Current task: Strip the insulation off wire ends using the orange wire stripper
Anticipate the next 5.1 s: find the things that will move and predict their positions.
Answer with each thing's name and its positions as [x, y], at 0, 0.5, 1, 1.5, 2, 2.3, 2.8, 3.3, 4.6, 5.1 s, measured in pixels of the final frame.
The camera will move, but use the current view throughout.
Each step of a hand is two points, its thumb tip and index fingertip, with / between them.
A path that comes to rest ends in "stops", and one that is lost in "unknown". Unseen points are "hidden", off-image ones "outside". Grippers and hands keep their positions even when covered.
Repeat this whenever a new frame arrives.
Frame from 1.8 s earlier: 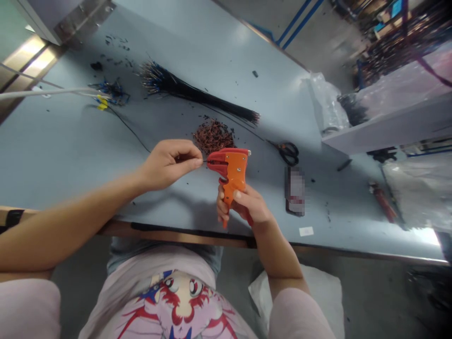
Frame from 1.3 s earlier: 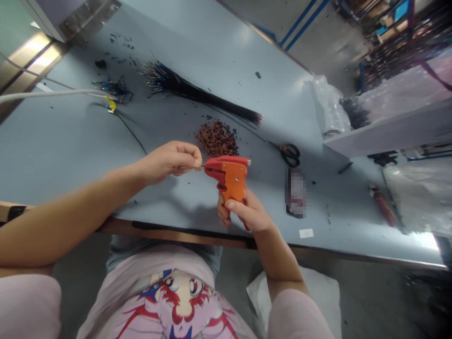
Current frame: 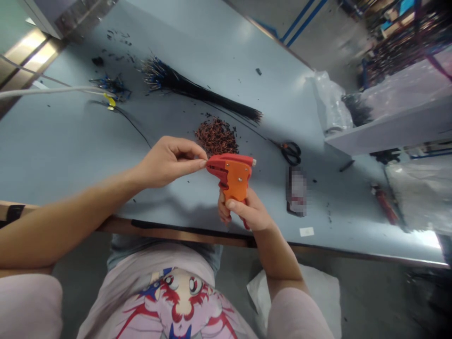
orange wire stripper: [236, 180] [232, 180] [235, 177] [235, 177] [235, 176] [235, 177] [236, 184] [263, 165] [198, 196] [198, 196]
thin black wire with blue tip: [148, 144] [148, 152] [151, 149] [150, 141] [149, 141] [149, 143] [150, 144] hidden [132, 120] [149, 139]
left hand: [207, 163]/[205, 165] [202, 166]/[197, 170] [206, 166]/[202, 169] [200, 170]/[205, 172] [200, 167]/[205, 168] [200, 166]/[205, 169] [200, 170]/[204, 172] [195, 149]/[198, 149] [191, 147]/[192, 152] [203, 165]/[209, 163]
right hand: [228, 202]/[226, 209] [228, 200]/[220, 201] [233, 199]/[220, 198] [233, 198]/[221, 200] [232, 196]/[222, 199] [230, 198]/[222, 200] [227, 205]/[230, 214] [256, 183]/[240, 173] [272, 170]/[266, 174] [228, 177]/[223, 164]

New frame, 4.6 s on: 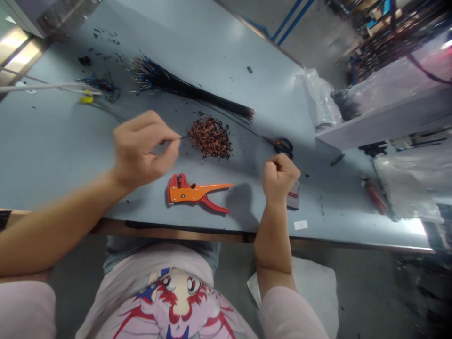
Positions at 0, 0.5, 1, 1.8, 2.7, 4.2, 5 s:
orange wire stripper: [192, 194] [192, 194] [192, 194] [192, 194] [192, 194] [245, 159] [232, 158]
thin black wire with blue tip: [120, 120] [140, 139] [144, 151] [150, 162] [141, 151] [122, 139] [129, 145]
left hand: [182, 145]/[183, 150] [195, 163]/[201, 161] [199, 166]/[202, 161] [201, 186]/[214, 176] [190, 158]/[196, 160] [185, 146]/[191, 144] [188, 142]/[185, 142]
right hand: [264, 166]/[259, 170] [221, 175]/[216, 162] [255, 156]/[248, 162] [205, 179]/[198, 180] [214, 174]/[209, 172] [247, 174]/[241, 159] [239, 172]/[224, 160]

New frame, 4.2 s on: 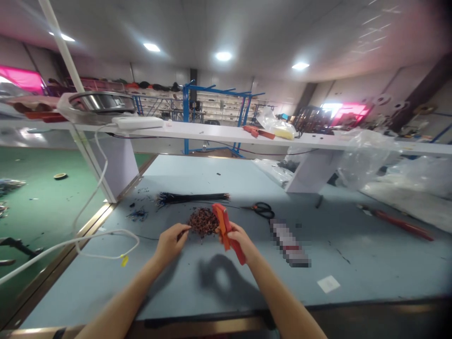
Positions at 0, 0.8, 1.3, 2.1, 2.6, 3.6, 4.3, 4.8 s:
orange wire stripper: [224, 227] [215, 229] [213, 235] [212, 240] [212, 240] [212, 242] [217, 235] [223, 228]
thin black wire with blue tip: [151, 238] [154, 241] [160, 244] [161, 246] [162, 246] [163, 247] [157, 241] [160, 244]
left hand: [187, 232]/[191, 230] [188, 228]/[187, 229] [198, 237]/[196, 238] [203, 246]/[205, 245] [204, 248]/[207, 247] [205, 248]/[208, 246] [196, 242]/[200, 243] [197, 247]/[196, 251]
right hand: [226, 236]/[221, 228] [218, 236]/[211, 232] [215, 235]/[205, 240] [214, 244]/[205, 253] [214, 245]/[208, 255] [209, 251]/[210, 259] [217, 230]/[215, 241] [224, 227]/[219, 231]

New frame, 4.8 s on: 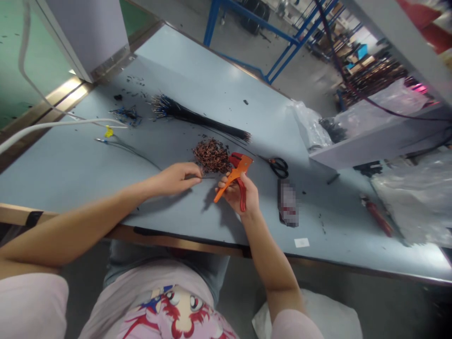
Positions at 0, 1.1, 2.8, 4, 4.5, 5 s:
orange wire stripper: [237, 172] [242, 174] [233, 178] [241, 176] [232, 181] [237, 175]
thin black wire with blue tip: [155, 165] [123, 155] [172, 165] [143, 152] [154, 176] [170, 177]
left hand: [201, 183]/[198, 185] [182, 165]/[181, 167] [211, 194]/[211, 188] [193, 161]/[195, 159] [124, 171]/[132, 169] [222, 188]/[222, 183]
right hand: [240, 172]/[231, 175] [242, 174]/[235, 176] [214, 193]/[218, 184] [225, 184]/[232, 180] [216, 192]/[219, 186] [223, 185]/[224, 179]

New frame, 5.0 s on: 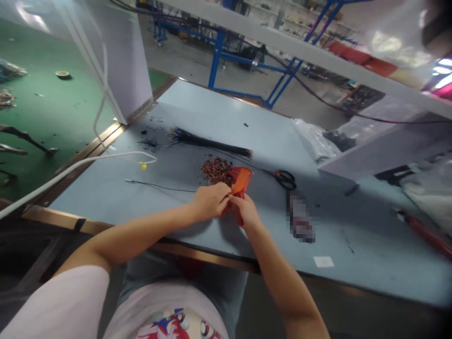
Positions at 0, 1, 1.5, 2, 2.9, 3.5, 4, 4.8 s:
orange wire stripper: [239, 186] [230, 188] [232, 188] [233, 188] [231, 191] stops
thin black wire with blue tip: [181, 190] [163, 185] [163, 184] [163, 184] [160, 183] [159, 184] [162, 184] [159, 185]
left hand: [226, 199]/[227, 194] [209, 174]/[211, 175] [209, 174]/[210, 177] [209, 175]/[209, 178] [213, 176]/[214, 177] [212, 178]/[212, 179] stops
right hand: [227, 195]/[229, 191] [224, 197]/[222, 195] [225, 200]/[222, 197] [224, 201]/[223, 200] [220, 203]/[223, 212] [220, 206]/[225, 213] [222, 210]/[222, 207] [220, 206]/[226, 213]

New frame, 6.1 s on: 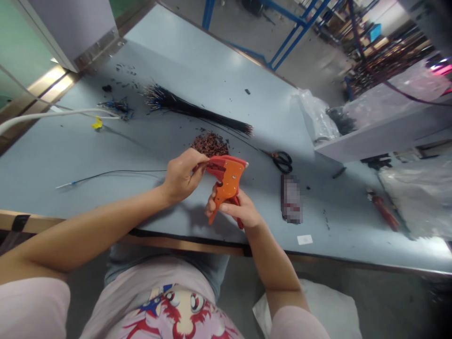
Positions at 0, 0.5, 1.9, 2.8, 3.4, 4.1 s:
orange wire stripper: [229, 183] [229, 181] [232, 176] [196, 203] [200, 204] [195, 205]
thin black wire with blue tip: [134, 170] [133, 171] [132, 172] [145, 157] [152, 162] [133, 172]
left hand: [204, 164]/[208, 164] [203, 166]/[207, 166] [204, 161]/[207, 160] [208, 170]/[213, 168] [214, 185]/[217, 185] [192, 144]/[193, 143]
right hand: [220, 208]/[214, 196] [218, 203]/[215, 195] [226, 196]/[219, 192] [206, 200]/[210, 191] [223, 188]/[218, 189] [204, 221]/[205, 191]

